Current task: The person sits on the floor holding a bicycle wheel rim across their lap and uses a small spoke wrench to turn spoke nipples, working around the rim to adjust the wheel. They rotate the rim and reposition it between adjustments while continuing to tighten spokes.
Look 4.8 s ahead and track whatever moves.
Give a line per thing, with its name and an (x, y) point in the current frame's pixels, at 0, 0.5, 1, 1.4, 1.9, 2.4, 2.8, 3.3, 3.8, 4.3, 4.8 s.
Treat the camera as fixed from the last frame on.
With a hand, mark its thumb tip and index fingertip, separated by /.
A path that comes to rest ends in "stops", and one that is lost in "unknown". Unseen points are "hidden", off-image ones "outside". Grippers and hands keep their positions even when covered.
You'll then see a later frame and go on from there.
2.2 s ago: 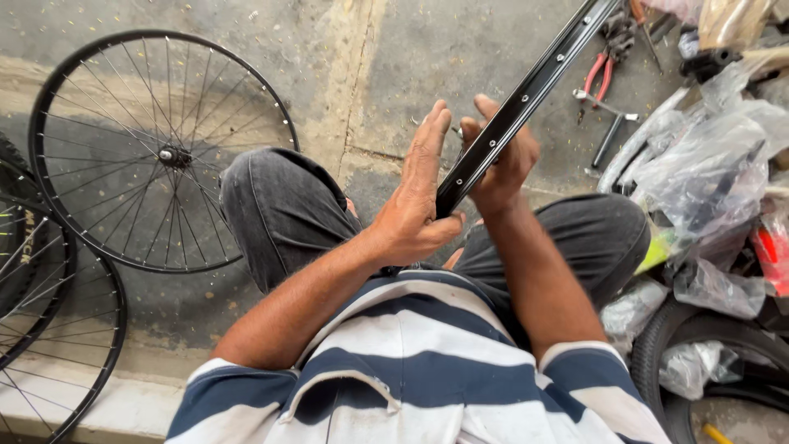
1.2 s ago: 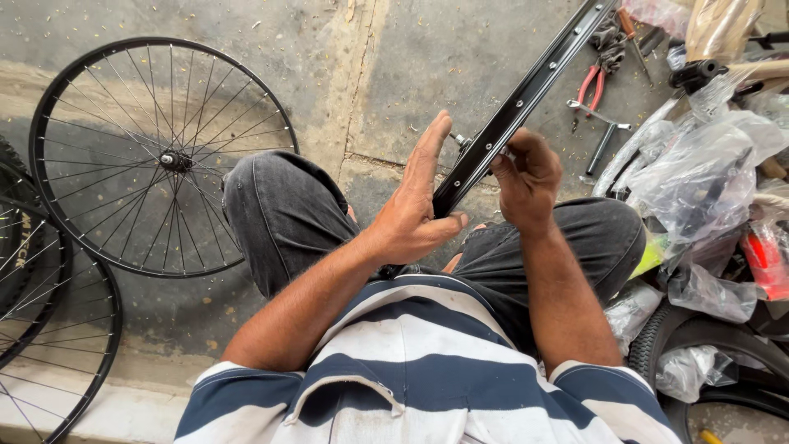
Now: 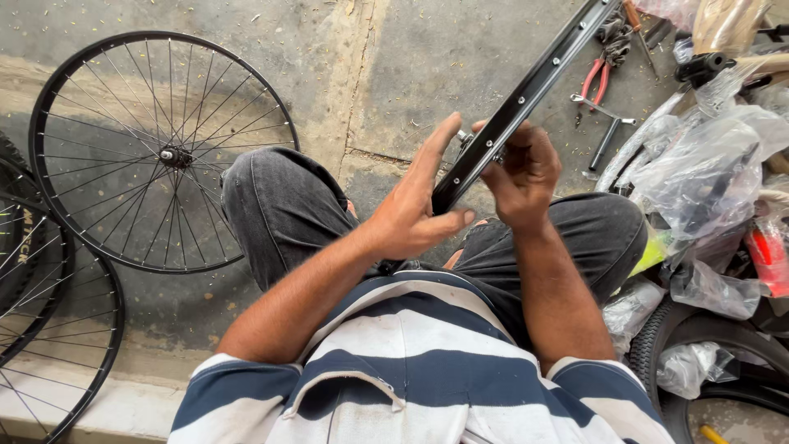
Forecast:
black spoked bicycle wheel: (510, 116) (509, 125) (525, 129) (512, 122) (505, 103) (509, 118) (514, 129) (519, 133) (506, 132) (510, 132) (516, 136)
small metal spoke wrench: (498, 159) (504, 172) (509, 184) (510, 165) (506, 172) (503, 179) (501, 184) (504, 187) (489, 177) (494, 184) (511, 176)
left hand: (470, 215)/(453, 111) (499, 202)/(464, 88) (497, 221)/(466, 113) (494, 213)/(460, 108) (493, 153)/(501, 49) (449, 214)/(432, 110) (477, 227)/(452, 118) (483, 239)/(451, 124) (481, 226)/(443, 118) (486, 228)/(448, 121) (489, 234)/(456, 127)
right hand: (480, 155)/(499, 136) (508, 140)/(491, 126) (474, 160)/(503, 161) (490, 165)/(490, 155) (500, 143)/(499, 130) (472, 154)/(456, 133) (465, 170)/(490, 165) (466, 174)/(491, 149) (466, 159)/(468, 127) (472, 161)/(494, 175) (476, 184)/(484, 149)

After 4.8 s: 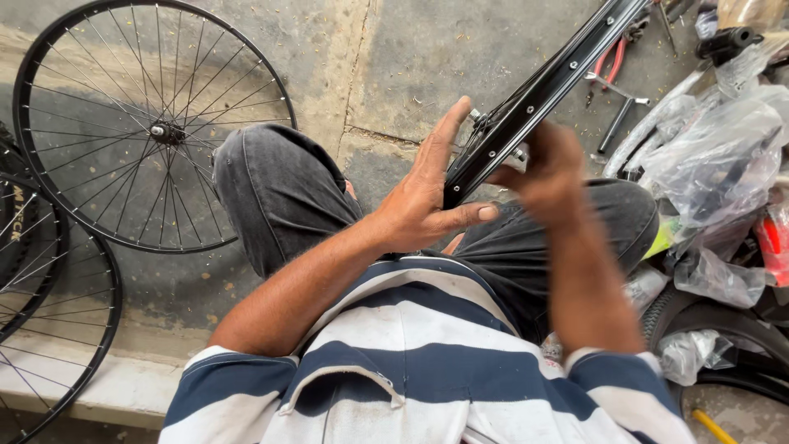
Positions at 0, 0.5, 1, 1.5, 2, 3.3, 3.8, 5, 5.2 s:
black spoked bicycle wheel: (525, 116) (530, 121) (533, 99) (527, 98) (530, 100) (520, 101) (513, 86) (495, 90) (498, 92)
small metal spoke wrench: (518, 158) (522, 150) (526, 143) (522, 148) (519, 152) (512, 153) (501, 124) hidden hidden
left hand: (493, 218)/(461, 105) (492, 220)/(460, 107) (500, 203)/(468, 85) (497, 203)/(458, 85) (498, 204)/(460, 89) (490, 203)/(453, 95) (493, 142)/(512, 28) (454, 177)/(438, 73) (454, 185)/(435, 79)
right hand: (481, 166)/(490, 129) (466, 137)/(478, 119) (478, 133)/(514, 122) (514, 137)/(505, 108) (493, 134)/(513, 125) (466, 131)/(500, 124) (500, 125)/(507, 109) (470, 123)/(483, 103) (483, 125)/(474, 87)

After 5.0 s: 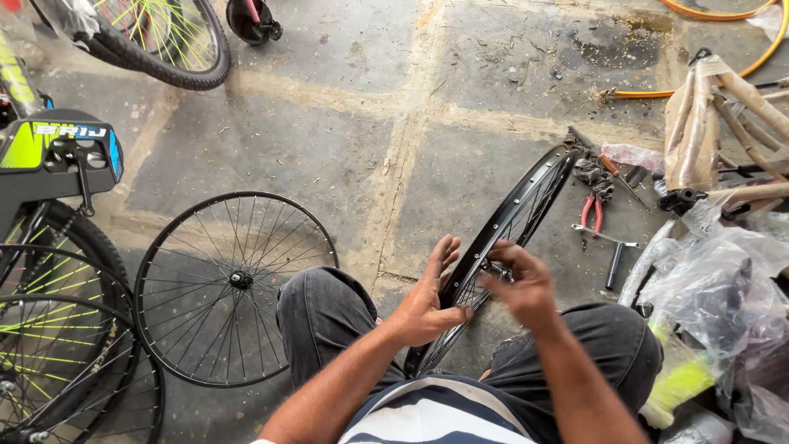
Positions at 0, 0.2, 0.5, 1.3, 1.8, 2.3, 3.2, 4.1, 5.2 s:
black spoked bicycle wheel: (496, 244) (498, 246) (485, 251) (498, 242) (528, 256) (523, 254) (491, 256) (489, 254) (491, 247)
small metal spoke wrench: hidden hidden (484, 270) (489, 277) (525, 293) (526, 286) (479, 280) (485, 278) hidden
left hand: (472, 314)/(449, 235) (473, 323)/(447, 239) (444, 319)/(431, 233) (456, 332)/(438, 246) (486, 342)/(467, 250) (483, 339)/(464, 250) (454, 327)/(434, 248) (464, 324)/(444, 245) (469, 319)/(443, 239)
right hand: (481, 270)/(488, 254) (491, 271)/(479, 243) (462, 264)/(475, 247) (464, 268)/(476, 259) (524, 296)/(515, 261) (486, 293)/(487, 266) (462, 270)/(480, 269) (475, 266)/(489, 262) (473, 268)/(474, 250)

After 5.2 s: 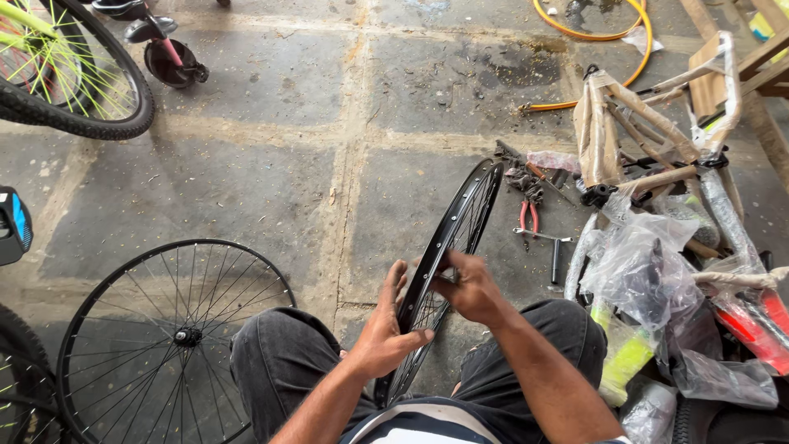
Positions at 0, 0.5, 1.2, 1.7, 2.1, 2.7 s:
left hand: (430, 335)/(395, 260) (439, 324)/(408, 251) (438, 320)/(408, 246) (439, 321)/(407, 247) (440, 322)/(408, 248) (444, 326)/(413, 252)
right hand: (428, 284)/(425, 266) (451, 261)/(440, 248) (436, 263)/(444, 251) (432, 267)/(437, 251) (447, 261)/(442, 249) (438, 263)/(454, 262)

